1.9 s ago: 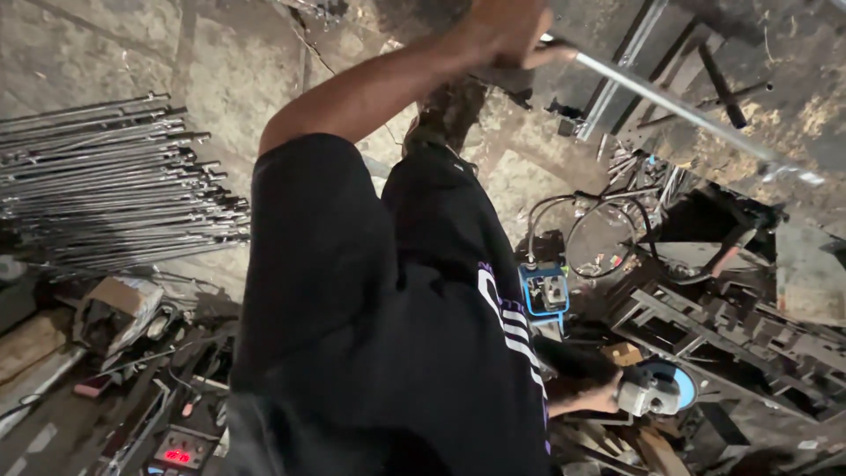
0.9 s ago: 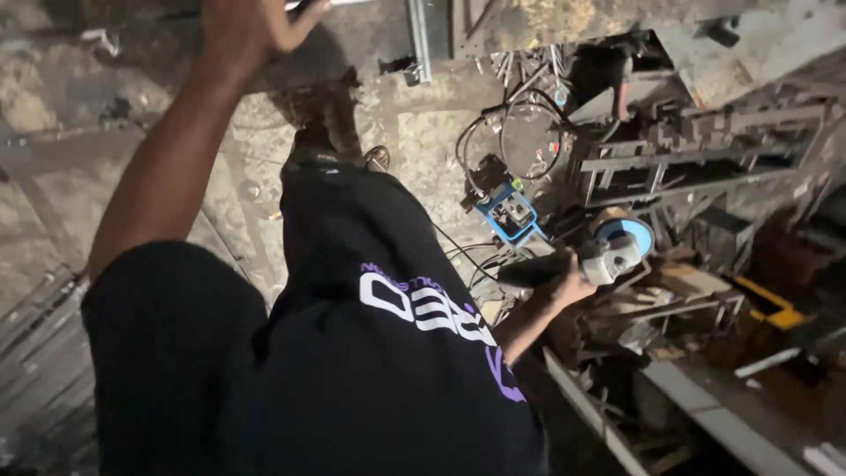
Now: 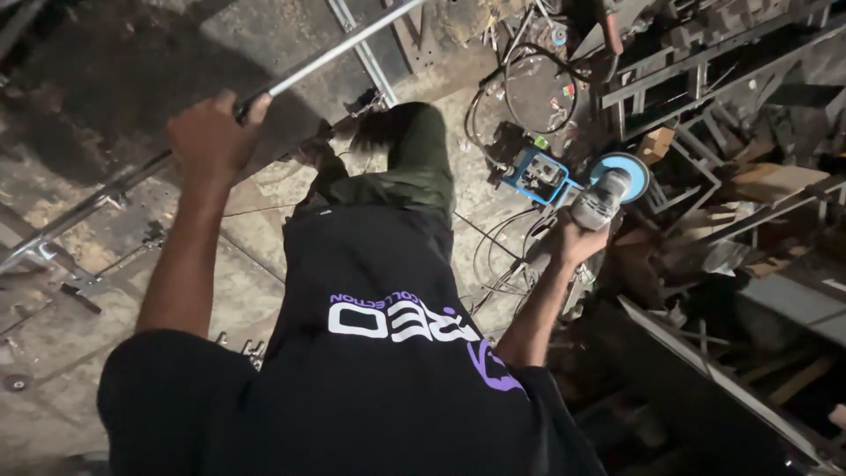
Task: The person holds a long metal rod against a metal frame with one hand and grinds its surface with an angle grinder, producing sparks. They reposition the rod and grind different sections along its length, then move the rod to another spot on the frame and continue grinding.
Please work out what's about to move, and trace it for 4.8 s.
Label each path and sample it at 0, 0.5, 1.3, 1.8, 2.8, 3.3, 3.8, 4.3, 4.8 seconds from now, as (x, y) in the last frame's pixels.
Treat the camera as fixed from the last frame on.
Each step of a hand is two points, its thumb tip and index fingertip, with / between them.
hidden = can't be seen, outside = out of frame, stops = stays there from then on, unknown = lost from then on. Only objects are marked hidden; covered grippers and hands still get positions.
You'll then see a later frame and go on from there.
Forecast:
long metal rod with welded lugs: (211, 126) (210, 132) (245, 139) (247, 137) (240, 139) (238, 146) (242, 144) (218, 147) (185, 146)
angle grinder with blue disc: (592, 212) (495, 120) (514, 125) (487, 95) (485, 79) (502, 93) (513, 80) (493, 90) (467, 50)
left hand: (268, 100)/(232, 114) (257, 118)/(237, 112) (311, 104)/(287, 108) (310, 102)/(283, 115) (314, 97)/(284, 125) (312, 93)/(285, 127) (313, 95)/(290, 131) (266, 98)/(252, 127) (226, 98)/(214, 126)
right hand: (568, 205)/(592, 200) (471, 135)/(490, 115) (490, 133)/(511, 114) (466, 110)/(497, 85) (469, 92)/(507, 80) (481, 103)/(528, 78) (493, 91)/(522, 73) (471, 102)/(474, 86) (445, 67)/(452, 50)

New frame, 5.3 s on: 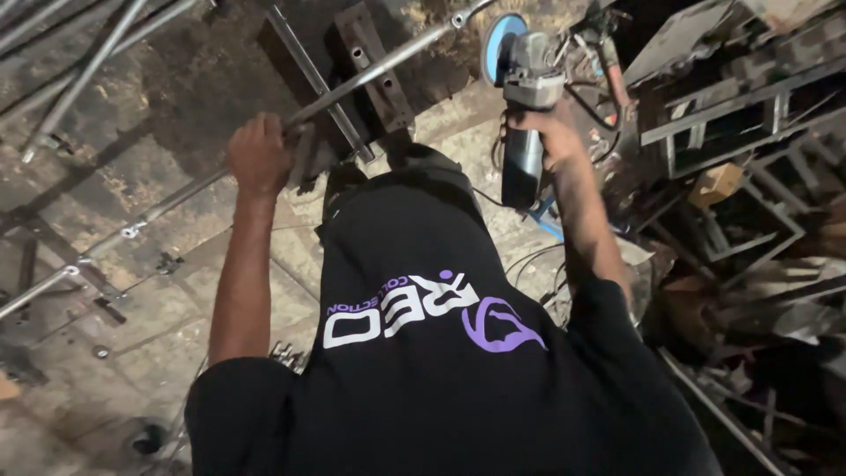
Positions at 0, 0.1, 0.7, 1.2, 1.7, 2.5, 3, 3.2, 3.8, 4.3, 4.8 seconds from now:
long metal rod with welded lugs: (251, 152) (250, 153) (252, 148) (251, 148) (253, 148) (252, 151) (255, 148) (256, 148) (260, 152) (281, 153) (283, 149)
angle grinder with blue disc: (529, 106) (517, 119) (498, 120) (499, 121) (499, 132) (499, 122) (504, 120) (501, 118) (523, 119) (510, 103) (525, 144)
left hand: (297, 132)/(278, 130) (292, 130)/(276, 124) (287, 131)/(276, 115) (293, 128)/(274, 117) (292, 129)/(269, 122) (293, 129)/(272, 120) (297, 132)/(272, 121) (294, 132)/(275, 121) (322, 118)/(296, 131) (350, 118)/(320, 130) (345, 123)/(315, 126)
right hand: (514, 123)/(510, 102) (509, 134)/(497, 123) (501, 125)/(475, 119) (503, 122)/(476, 122) (493, 143)/(484, 138) (493, 134)/(485, 132) (503, 131)/(488, 130) (499, 130)/(485, 131) (499, 133)/(509, 121) (484, 108)/(508, 91) (498, 145)/(526, 137)

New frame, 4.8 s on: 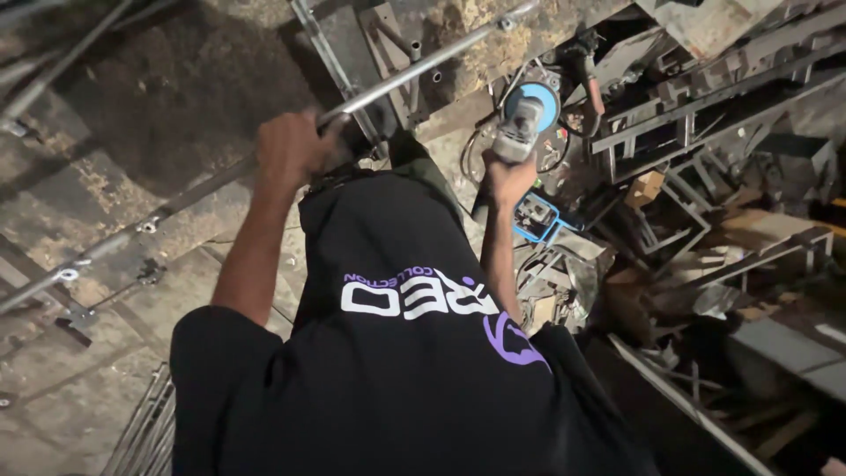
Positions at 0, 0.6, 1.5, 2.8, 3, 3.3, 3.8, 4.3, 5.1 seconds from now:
long metal rod with welded lugs: (280, 145) (275, 158) (270, 156) (275, 153) (276, 152) (276, 150) (281, 152) (290, 154) (299, 149)
angle grinder with blue disc: (513, 145) (568, 153) (487, 115) (492, 96) (488, 87) (484, 81) (473, 81) (507, 115) (507, 89)
left hand: (346, 120)/(312, 123) (332, 136)/(308, 142) (327, 137)/(305, 137) (334, 131)/(298, 140) (335, 134)/(298, 139) (336, 134)/(298, 141) (339, 134)/(301, 139) (343, 138)/(310, 140) (350, 135)/(315, 142)
right hand: (489, 146)/(513, 139) (547, 159)/(556, 144) (468, 136)/(481, 122) (475, 124)/(484, 92) (470, 114)/(484, 86) (470, 109)/(484, 77) (464, 109)/(485, 74) (486, 139)/(500, 116) (488, 110)/(500, 83)

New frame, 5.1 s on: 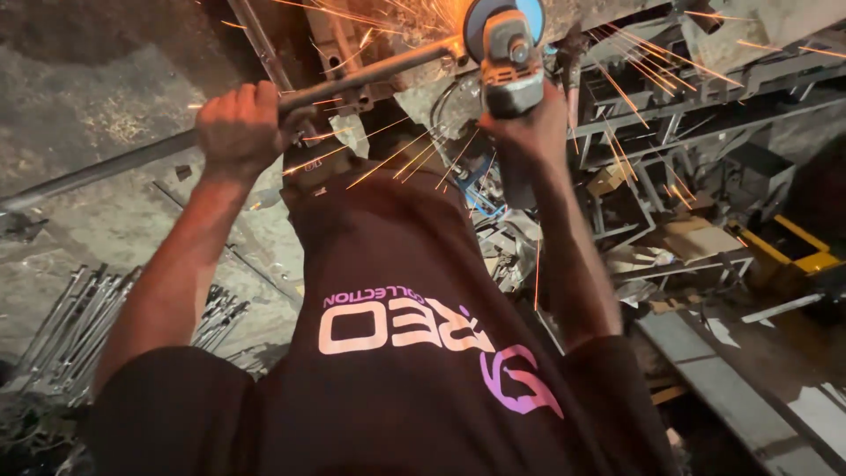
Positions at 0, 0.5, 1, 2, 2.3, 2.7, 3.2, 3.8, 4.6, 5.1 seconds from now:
angle grinder with blue disc: (512, 93) (505, 85) (509, 117) (509, 91) (517, 103) (519, 86) (527, 72) (517, 79) (527, 97) (515, 113)
left hand: (309, 110)/(261, 110) (313, 110)/(266, 106) (308, 113)/(262, 99) (318, 118)/(265, 115) (317, 118)/(269, 111) (318, 118)/(272, 112) (301, 107)/(274, 104) (277, 100)/(272, 106) (311, 107)/(270, 91) (308, 103)/(269, 103)
right hand: (485, 115)/(505, 82) (480, 116)/(499, 80) (487, 141)/(506, 101) (484, 122)/(505, 83) (492, 131)/(517, 92) (494, 119)/(524, 83) (504, 110)/(523, 72) (498, 110)/(511, 78) (495, 121)/(514, 104) (484, 131)/(507, 108)

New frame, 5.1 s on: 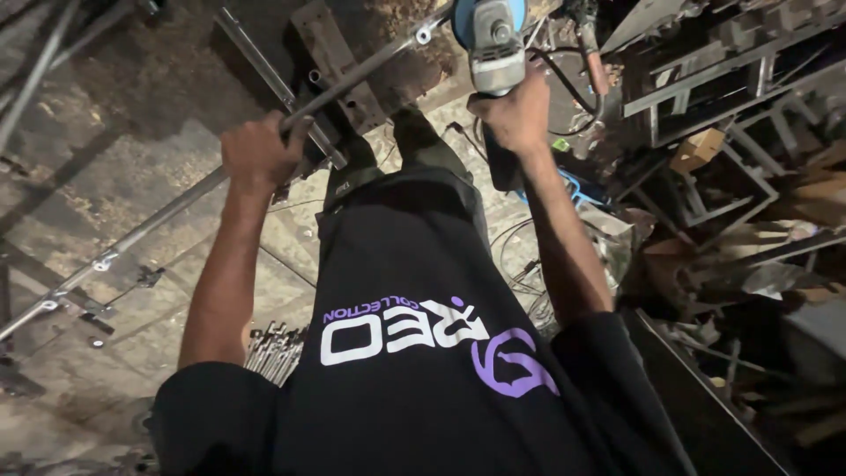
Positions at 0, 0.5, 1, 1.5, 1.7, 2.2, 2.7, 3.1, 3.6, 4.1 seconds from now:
angle grinder with blue disc: (497, 74) (460, 62) (470, 99) (460, 63) (460, 96) (456, 84) (460, 83) (458, 80) stops
right hand: (469, 100)/(490, 72) (437, 89)/(468, 51) (443, 119)/(465, 95) (433, 90)/(457, 60) (436, 117)/(455, 92) (430, 100)/(444, 92) (430, 101)/(442, 98) (430, 97)/(440, 95) (430, 96)/(443, 88) (429, 95)/(445, 84)

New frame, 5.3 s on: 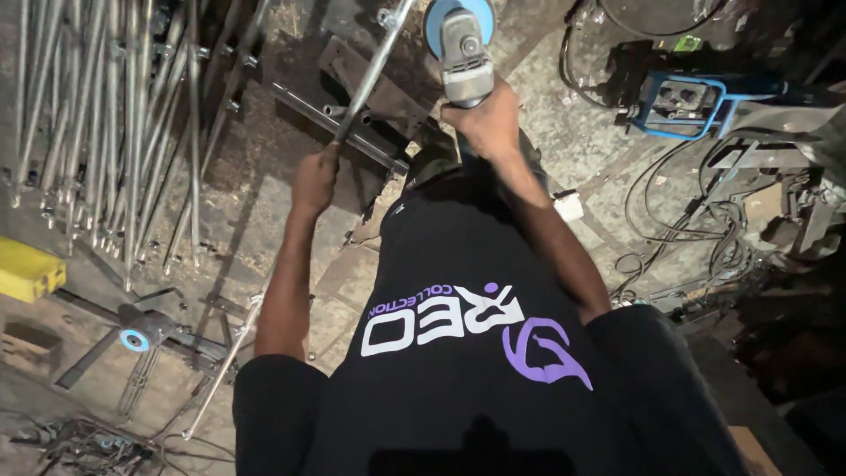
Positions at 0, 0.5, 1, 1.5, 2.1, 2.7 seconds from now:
angle grinder with blue disc: (468, 85) (461, 76) (460, 69) (465, 90) (458, 80) (467, 69)
left hand: (337, 146)/(333, 176) (350, 148)/(339, 162) (350, 148)/(337, 159) (351, 147)/(341, 157) stops
right hand: (445, 108)/(462, 79) (437, 102)/(461, 68) (439, 98)/(466, 57) (446, 122)/(465, 84) (435, 105)/(456, 76) (442, 93)/(463, 70)

